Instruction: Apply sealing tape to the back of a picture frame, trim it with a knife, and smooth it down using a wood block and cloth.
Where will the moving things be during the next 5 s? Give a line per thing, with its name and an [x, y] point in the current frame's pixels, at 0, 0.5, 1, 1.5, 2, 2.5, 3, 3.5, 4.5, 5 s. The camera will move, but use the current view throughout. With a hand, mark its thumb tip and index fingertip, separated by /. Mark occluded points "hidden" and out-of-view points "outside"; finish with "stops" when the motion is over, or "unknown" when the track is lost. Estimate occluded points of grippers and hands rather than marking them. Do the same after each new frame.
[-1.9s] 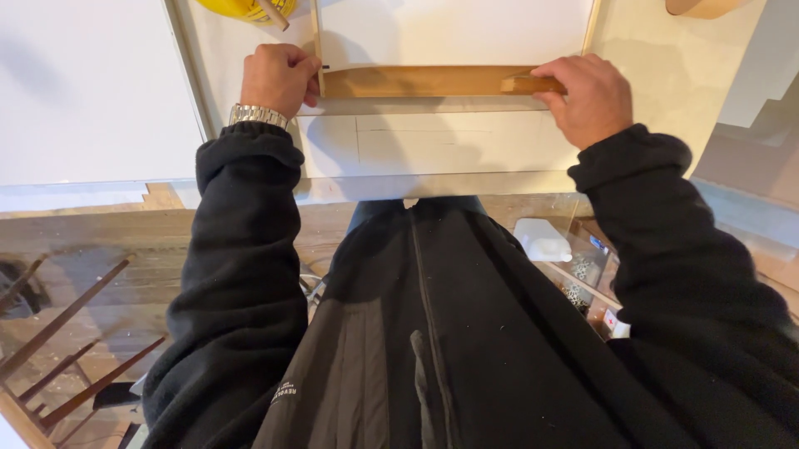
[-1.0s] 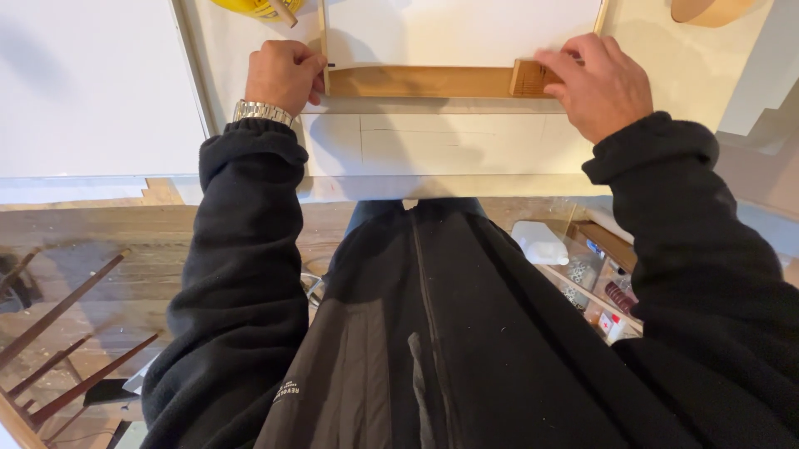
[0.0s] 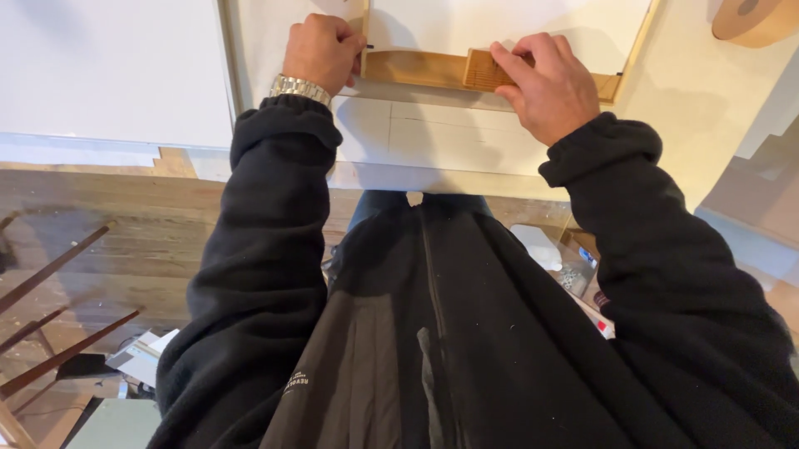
small wooden block: [491, 71] [427, 65] [372, 59] [399, 65] [389, 59] [415, 67] [440, 76] [462, 84] [549, 94] [550, 96]
left hand: [361, 35]/[360, 50] [361, 36]/[359, 51] [355, 35]/[353, 52] [358, 32]/[356, 46] [357, 38]/[353, 37] [385, 76]/[385, 60] [387, 84]/[383, 66] [446, 99]/[438, 71] [522, 94]/[525, 82] [524, 94]/[523, 85]
right hand: [499, 95]/[496, 50] [438, 88]/[431, 40] [389, 80]/[380, 35] [404, 80]/[394, 55] [405, 80]/[393, 53] [416, 78]/[414, 64] [412, 89]/[418, 63] [564, 133]/[622, 88] [574, 106]/[588, 101] [575, 118]/[607, 83]

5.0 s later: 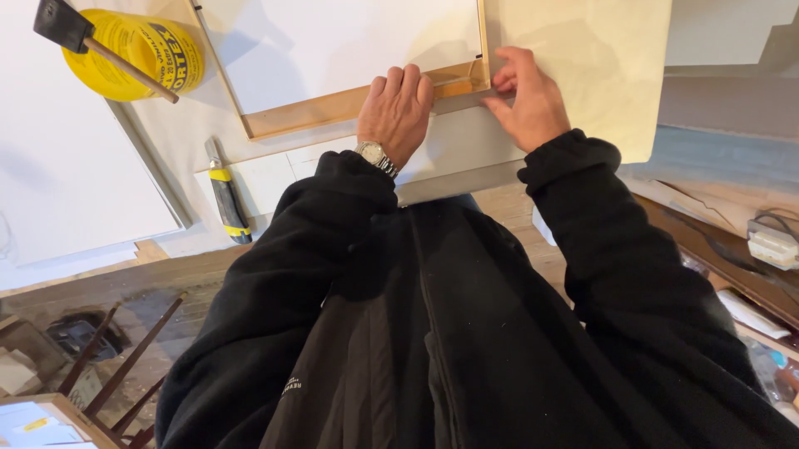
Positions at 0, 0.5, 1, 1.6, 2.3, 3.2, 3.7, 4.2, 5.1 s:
small wooden block: [447, 90] [413, 108] [398, 139] [397, 136] [378, 85] [448, 73] [353, 91] [418, 77] [428, 72]
left hand: [421, 98]/[416, 89] [391, 111]/[387, 103] [392, 152]/[373, 145] [390, 148]/[373, 142] [367, 104]/[362, 63] [424, 101]/[434, 56] [348, 112]/[342, 69] [394, 88]/[420, 68] [406, 99]/[433, 63]
right hand: [485, 101]/[500, 57] [484, 64]/[499, 51] [475, 62]/[497, 45] [479, 60]/[496, 52] [482, 87]/[493, 57] [465, 103]/[474, 49] [494, 110]/[512, 61] [493, 114]/[500, 68] [490, 116]/[498, 73]

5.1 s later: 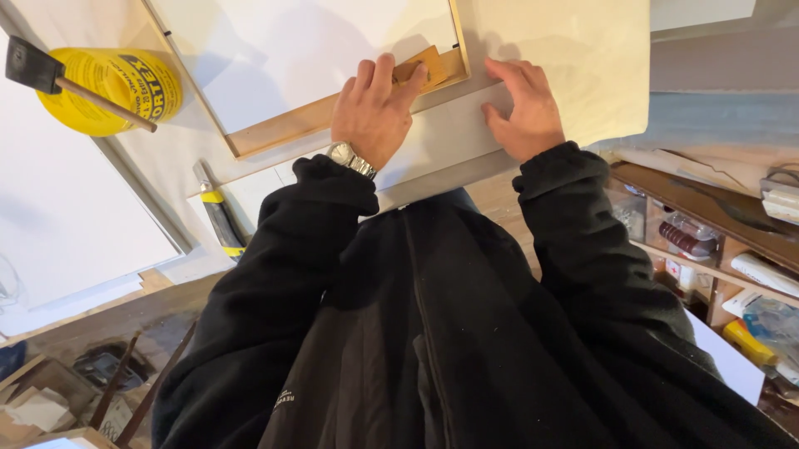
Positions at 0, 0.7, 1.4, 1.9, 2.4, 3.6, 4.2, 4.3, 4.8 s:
small wooden block: [418, 71] [424, 65] [427, 63] [447, 77] hidden [463, 72] [462, 81] [458, 78] [506, 91]
left hand: [399, 102]/[422, 62] [408, 96]/[430, 54] [397, 89]/[425, 56] [431, 89]/[428, 71] [446, 74]/[442, 59] [463, 96]/[460, 46] [441, 117]/[433, 74] [407, 156]/[388, 121] [363, 258]/[346, 279]
right hand: [488, 107]/[490, 61] [489, 108]/[490, 62] [490, 108]/[493, 63] [478, 104]/[480, 59] [478, 66]/[474, 59] [495, 110]/[504, 72] [485, 88]/[464, 57] [486, 90]/[469, 58] [500, 124]/[508, 80]

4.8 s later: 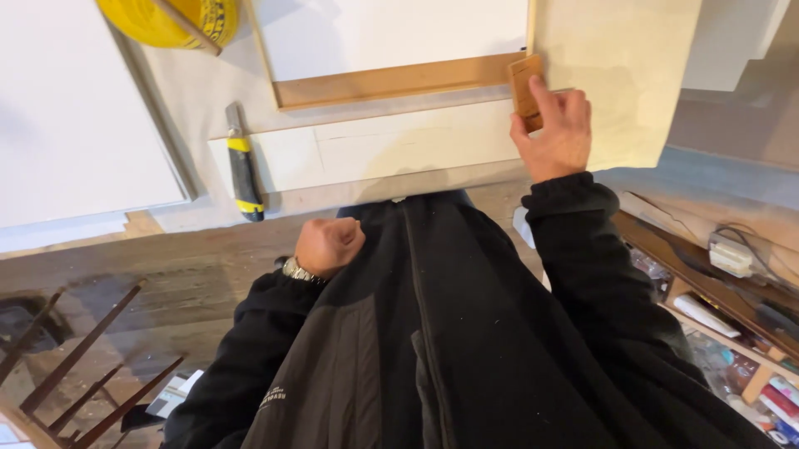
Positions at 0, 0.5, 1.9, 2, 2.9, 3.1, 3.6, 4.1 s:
small wooden block: [529, 92] [449, 94] hidden hidden [627, 98] stops
grey cloth: hidden hidden hidden hidden [541, 165] [563, 122] [515, 118] [338, 141]
left hand: [360, 226]/[339, 244] [354, 233]/[332, 248] [403, 182]/[391, 189] [444, 149]/[435, 131] [443, 184]/[429, 165] [330, 132]/[318, 125] [289, 95]/[286, 97] [287, 93]/[283, 94]
right hand: [515, 123]/[534, 82] [437, 124]/[454, 83] unknown

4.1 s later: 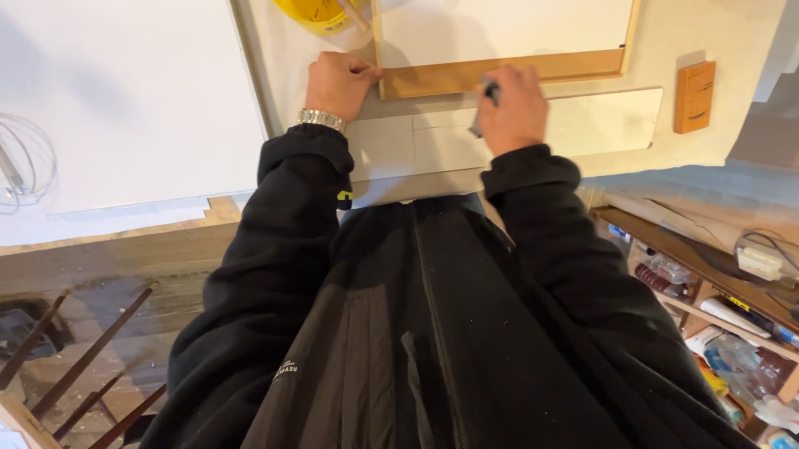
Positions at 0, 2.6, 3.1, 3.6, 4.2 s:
grey cloth: [486, 106] outside stops
wooden picture frame with white backing: [502, 35] outside outside outside outside
left hand: [379, 70]/[372, 71] outside [530, 62]/[531, 41] [519, 68]/[515, 49] [467, 91]/[454, 68]

